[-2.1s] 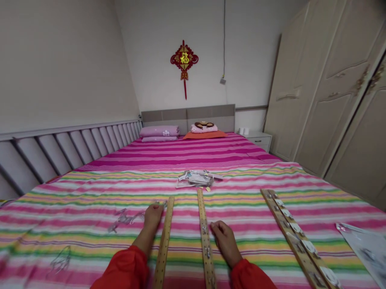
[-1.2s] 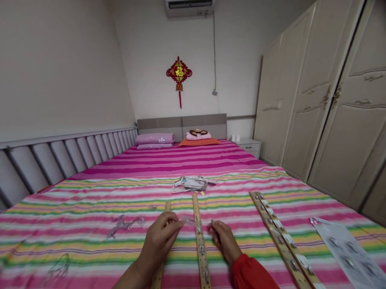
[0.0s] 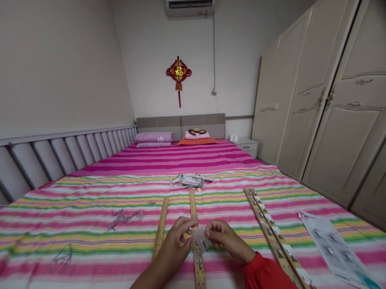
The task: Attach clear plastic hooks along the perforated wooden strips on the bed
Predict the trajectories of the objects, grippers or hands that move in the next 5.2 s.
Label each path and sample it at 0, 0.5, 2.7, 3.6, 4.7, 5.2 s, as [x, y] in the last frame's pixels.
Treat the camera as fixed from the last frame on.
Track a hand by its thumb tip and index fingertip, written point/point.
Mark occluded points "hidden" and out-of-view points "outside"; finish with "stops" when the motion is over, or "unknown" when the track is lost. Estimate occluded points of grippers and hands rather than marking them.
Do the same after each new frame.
clear plastic hook: [201, 236] [198, 210] [194, 210] stops
clear plastic hook: [151, 203] [151, 203] [151, 203] [151, 201] [168, 199] [186, 216]
left hand: [192, 237]/[199, 223] [196, 208]/[193, 211] [194, 208]/[190, 212] [152, 205]/[156, 207] [162, 200]/[161, 199] [179, 216]/[178, 213]
right hand: [205, 232]/[208, 236] [201, 206]/[204, 211] [197, 205]/[200, 209] [201, 204]/[201, 210] [202, 205]/[203, 210] [193, 222]/[193, 215]

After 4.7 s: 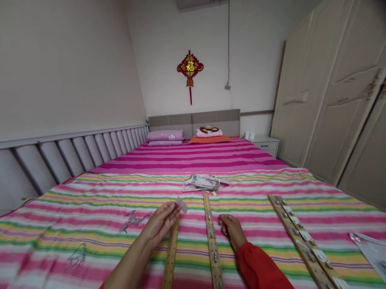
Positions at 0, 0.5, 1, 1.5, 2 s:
clear plastic hook: [182, 206] [205, 231] [221, 248] [216, 245] [211, 212]
left hand: [175, 206]/[174, 203] [195, 228]/[194, 224] [217, 256]/[218, 257] [217, 241]/[211, 242] [210, 210]/[207, 211]
right hand: [220, 212]/[220, 219] [214, 239]/[212, 230] [227, 240]/[225, 241] [221, 236]/[224, 240] [214, 208]/[217, 212]

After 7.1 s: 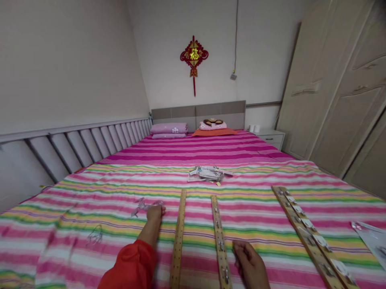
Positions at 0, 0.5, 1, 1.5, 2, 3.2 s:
clear plastic hook: [166, 205] [191, 204] [221, 232] [228, 237] [224, 236] [226, 245]
right hand: [234, 244]/[232, 245] [234, 238]/[233, 239] [231, 235]/[226, 229] [231, 229]/[233, 236] [228, 231]/[229, 235] [230, 241]/[226, 244]

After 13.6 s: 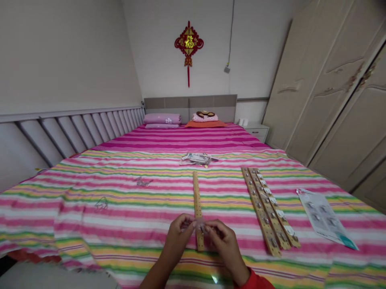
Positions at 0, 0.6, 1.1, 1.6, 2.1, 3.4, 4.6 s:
clear plastic hook: [201, 227] [202, 232] [200, 237] [200, 236] [200, 237] hidden hidden
left hand: [197, 221]/[195, 223] [199, 226]/[195, 225] [197, 228]/[194, 227] [196, 229]/[193, 229] [196, 230]/[192, 230] [147, 189]/[149, 188] [150, 194]/[151, 195]
right hand: [206, 226]/[204, 226] [205, 230]/[207, 236] [203, 232]/[205, 239] [203, 232]/[206, 238] [202, 233]/[206, 239] [203, 209]/[203, 213] [203, 211]/[203, 217]

